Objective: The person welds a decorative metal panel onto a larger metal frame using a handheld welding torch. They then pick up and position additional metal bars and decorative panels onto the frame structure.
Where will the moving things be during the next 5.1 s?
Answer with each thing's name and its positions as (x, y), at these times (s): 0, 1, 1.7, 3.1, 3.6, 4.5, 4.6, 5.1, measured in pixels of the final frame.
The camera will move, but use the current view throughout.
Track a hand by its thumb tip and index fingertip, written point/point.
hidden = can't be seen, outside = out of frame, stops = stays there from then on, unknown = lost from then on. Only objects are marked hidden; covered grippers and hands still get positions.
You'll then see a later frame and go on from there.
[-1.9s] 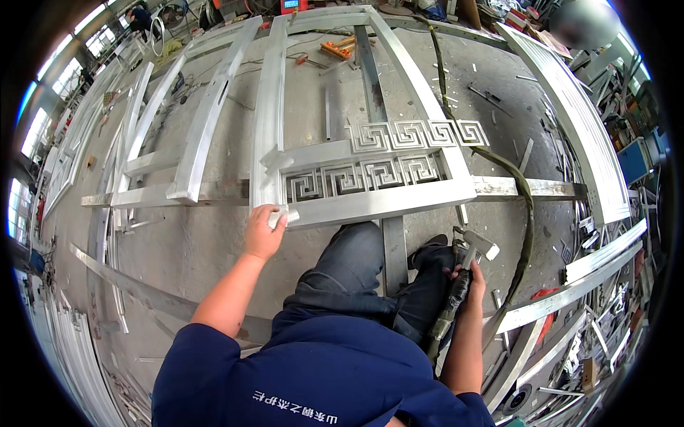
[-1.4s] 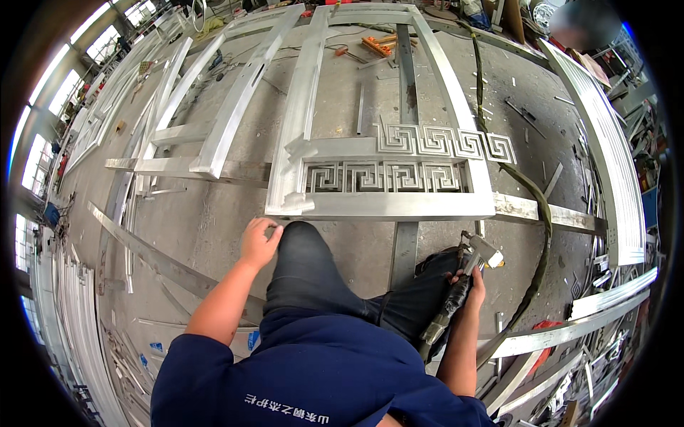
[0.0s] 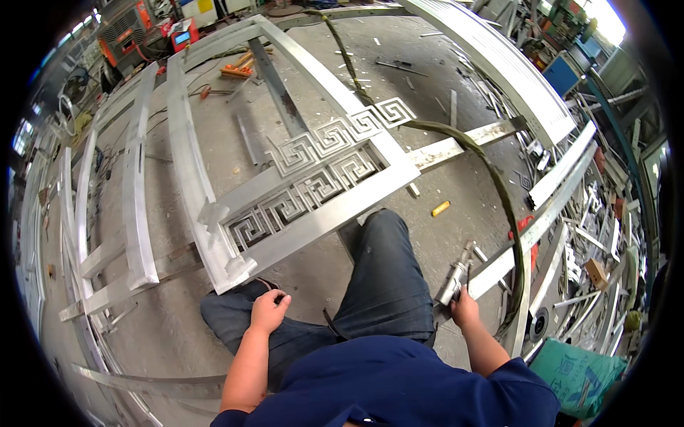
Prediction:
handheld welding torch: (456, 278) (456, 280) (453, 253) stops
metal door frame with Greek-key inset: (280, 144) (280, 144) (280, 144) (279, 147) (279, 150) (272, 146) (273, 143) (264, 157)
left hand: (290, 298)/(286, 297) (302, 291)/(297, 290) (277, 253)/(291, 255) (207, 226)/(238, 234) (210, 228)/(237, 236) (217, 231)/(244, 233) (217, 231)/(245, 233) (241, 249)/(268, 250)
right hand: (452, 302)/(463, 288) (458, 300)/(467, 290) (383, 248)/(385, 236) (334, 178)/(333, 164) (339, 195)/(333, 175) (290, 209)/(283, 192) (297, 215)/(290, 198) (395, 289)/(388, 259)

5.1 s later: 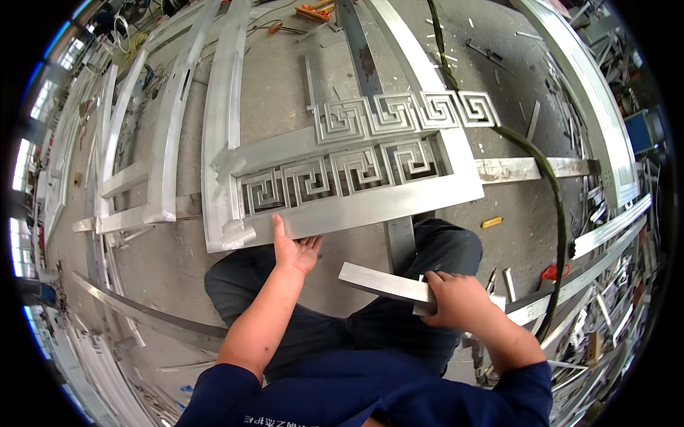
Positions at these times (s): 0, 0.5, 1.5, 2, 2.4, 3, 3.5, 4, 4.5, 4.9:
metal door frame with Greek-key inset: (326, 112) (326, 103) (308, 41) stops
short square metal tube: (411, 290) (392, 279) (427, 273) (328, 267) (314, 256) (287, 218) (312, 201) (168, 187) (138, 184) (173, 161)
left hand: (272, 214)/(302, 219) (290, 216)/(311, 218) (367, 253)/(380, 254) (342, 272)/(367, 273) (343, 276)/(357, 264) (331, 267)/(330, 243) (261, 362)/(264, 366) (208, 385)/(219, 389) (259, 419)/(269, 421) (154, 360)/(164, 364)
right hand: (426, 316)/(431, 280) (411, 323)/(426, 273) (419, 317)/(439, 288) (339, 301)/(362, 268) (330, 313)/(337, 253) (326, 279)/(326, 223) (355, 246)/(361, 181) (178, 217)/(197, 160) (139, 206)/(156, 171) (167, 181)/(191, 162)

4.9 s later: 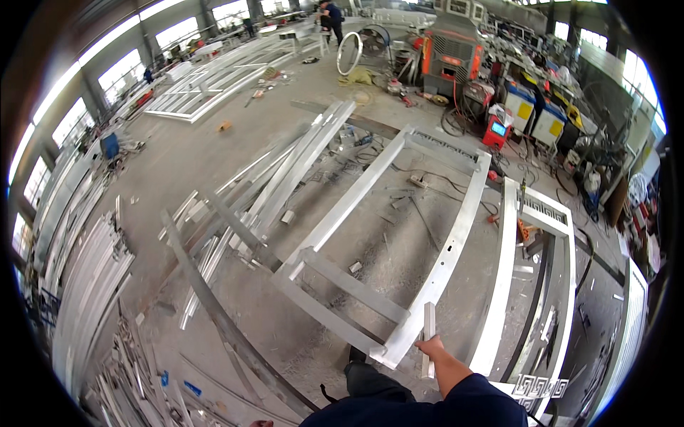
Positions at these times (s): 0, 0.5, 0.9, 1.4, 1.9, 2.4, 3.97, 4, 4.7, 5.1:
short square metal tube: (430, 336) (430, 340) (427, 376) (416, 329) (415, 315) stops
metal door frame with empty slot: (395, 235) (395, 235) (395, 235) (395, 235) (395, 235) (395, 235) (386, 249) (386, 250) (383, 252) (369, 251)
left hand: (269, 418)/(269, 420) (249, 375)/(247, 379) (268, 296)/(264, 301) (244, 319)/(241, 322) (262, 348)/(256, 346) (284, 340)/(276, 337) (323, 317)/(330, 295) (323, 317)/(329, 296) (314, 314)/(319, 296) (289, 297)/(296, 281)
right hand: (414, 343)/(433, 339) (412, 343)/(433, 346) (407, 380)/(435, 385) (398, 346)/(424, 344) (406, 332)/(428, 323) (361, 380)/(371, 378) (369, 355)/(386, 338) (370, 354)/(386, 337) (365, 349)/(373, 340) (335, 337)/(341, 331)

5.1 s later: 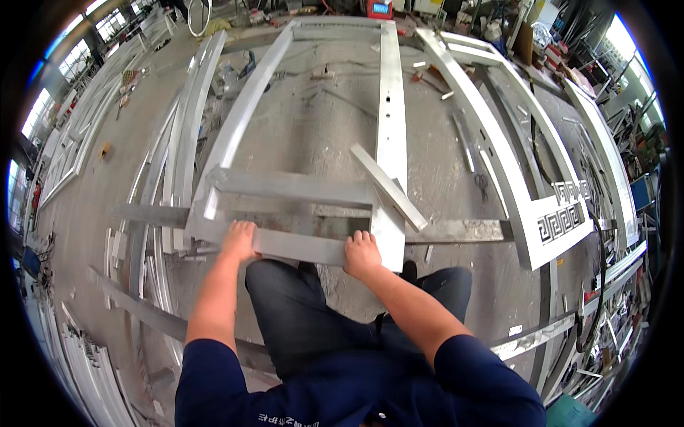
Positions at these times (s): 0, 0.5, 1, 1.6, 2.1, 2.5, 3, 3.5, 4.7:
short square metal tube: (389, 187) (389, 187) (369, 191) (379, 188) (374, 196) (314, 224) (325, 212) (300, 244) (201, 296)
metal door frame with empty slot: (318, 133) (315, 141) (313, 137) (313, 146) stops
left hand: (259, 255)/(253, 228) (270, 259)/(265, 229) (292, 268)/(279, 234) (308, 269)/(293, 239) (318, 254)/(298, 235) (318, 251)/(298, 234) (319, 253)/(300, 235) (298, 242)/(295, 223) (226, 305)/(225, 309)
right hand: (352, 261)/(352, 247) (330, 273)/(334, 249) (369, 217)/(389, 191) (380, 211)/(396, 198) (385, 218)/(395, 207) (341, 240)/(345, 224) (349, 229)/(357, 211) (327, 250)/(323, 230) (273, 211)/(272, 205)

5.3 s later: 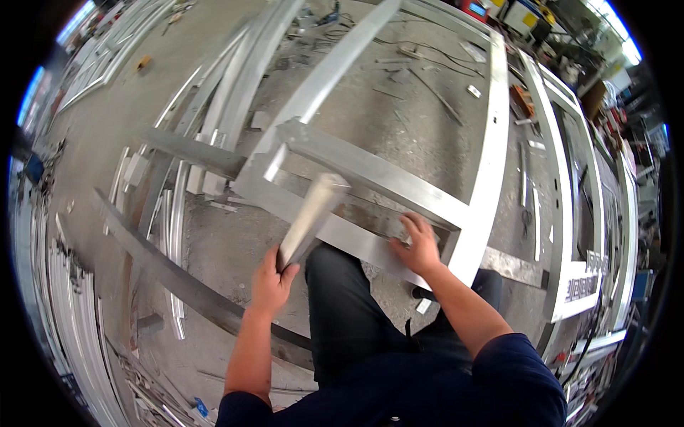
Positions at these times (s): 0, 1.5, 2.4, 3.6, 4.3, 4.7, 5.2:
short square metal tube: (305, 230) (372, 211) (383, 215) (401, 223) stops
left hand: (299, 265)/(282, 248) (324, 179)/(306, 183) (332, 177)/(320, 188) (344, 289)/(330, 256) (410, 353)/(405, 347) (382, 353)/(380, 344) (390, 355)/(389, 342)
right hand: (398, 237)/(405, 216) (454, 243)/(475, 229) (428, 245)/(433, 228) (463, 321)/(481, 301) (473, 333)/(488, 319) (455, 369)/(453, 363) (449, 371)/(445, 360)

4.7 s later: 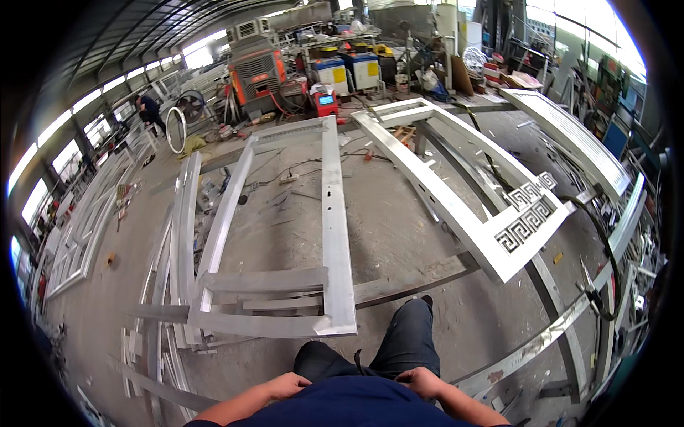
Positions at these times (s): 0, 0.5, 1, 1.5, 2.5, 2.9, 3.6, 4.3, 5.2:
Greek-key decorative metal panel: (531, 190) (531, 190) (531, 190) (531, 190) (531, 190) (531, 190) (512, 216) (477, 287) (412, 310)
left hand: (312, 392)/(314, 389) (320, 392)/(321, 385) (312, 387)/(310, 383) (305, 389)/(305, 386) (359, 305)/(351, 284) (351, 314)/(347, 293) (350, 314)/(349, 298) (384, 289)/(377, 289) (393, 326)/(411, 322)
right hand: (396, 384)/(396, 381) (394, 388)/(390, 382) (393, 385)/(386, 380) (389, 385)/(385, 380) (477, 298)/(480, 296) (502, 222)/(516, 211) (496, 246)/(497, 244) (439, 339)/(447, 339) (419, 372)/(432, 352)

